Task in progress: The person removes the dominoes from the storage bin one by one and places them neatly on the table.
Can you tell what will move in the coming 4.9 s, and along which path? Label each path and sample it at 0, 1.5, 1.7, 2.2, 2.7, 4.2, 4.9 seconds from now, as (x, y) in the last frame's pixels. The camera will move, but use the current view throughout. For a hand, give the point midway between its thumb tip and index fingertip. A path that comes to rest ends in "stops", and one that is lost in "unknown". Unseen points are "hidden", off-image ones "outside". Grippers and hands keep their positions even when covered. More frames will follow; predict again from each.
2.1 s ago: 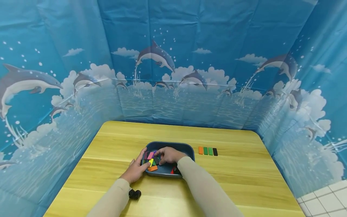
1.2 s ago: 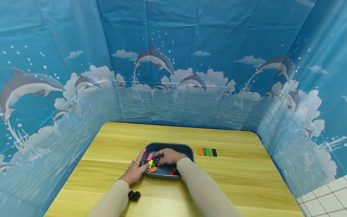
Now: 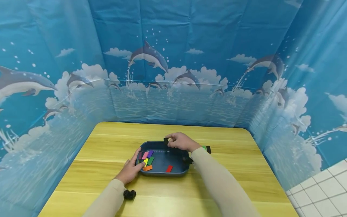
black domino: (166, 141) (214, 149) stops
right hand: (173, 141) (220, 149) (220, 149) (220, 149) (222, 145) (151, 151) (152, 153)

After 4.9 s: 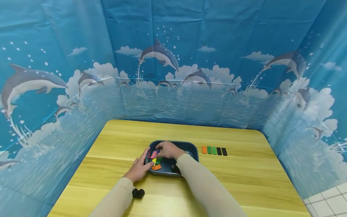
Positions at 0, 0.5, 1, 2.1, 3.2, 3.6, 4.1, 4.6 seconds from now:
pink domino: (154, 155) (154, 154) (155, 155) (158, 147) (206, 160) stops
right hand: (160, 153) (160, 155) (160, 156) (164, 147) (214, 160) stops

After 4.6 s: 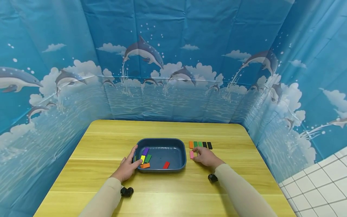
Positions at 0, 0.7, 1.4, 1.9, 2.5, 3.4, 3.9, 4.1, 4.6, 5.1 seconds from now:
right hand: (198, 155) (198, 155) (198, 155) (191, 142) (164, 135) (152, 151) (151, 153) stops

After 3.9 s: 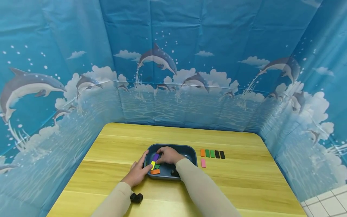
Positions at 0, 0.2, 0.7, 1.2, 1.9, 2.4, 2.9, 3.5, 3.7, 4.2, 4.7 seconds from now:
purple domino: (156, 157) (155, 157) (156, 157) (156, 158) (156, 158) (158, 158) (161, 153) (200, 148) (208, 157) (210, 164) (209, 164)
right hand: (161, 159) (161, 159) (161, 158) (161, 159) (161, 159) (162, 159) (166, 154) (204, 149) (213, 157) (216, 164) (215, 164)

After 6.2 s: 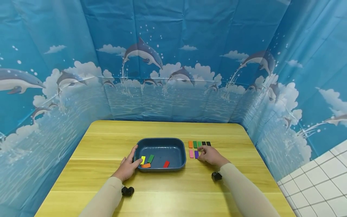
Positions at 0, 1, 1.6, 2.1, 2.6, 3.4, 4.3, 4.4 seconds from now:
right hand: (203, 153) (159, 140) (158, 154) (156, 153) (155, 154) (156, 154) (157, 153) (158, 153)

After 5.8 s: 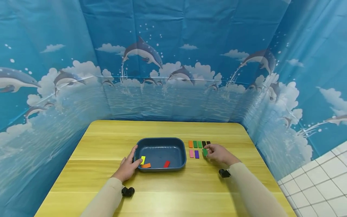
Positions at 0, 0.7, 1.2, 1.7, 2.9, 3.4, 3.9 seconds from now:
right hand: (211, 152) (208, 155) (207, 155) (208, 154) (174, 138) (154, 147) (151, 155)

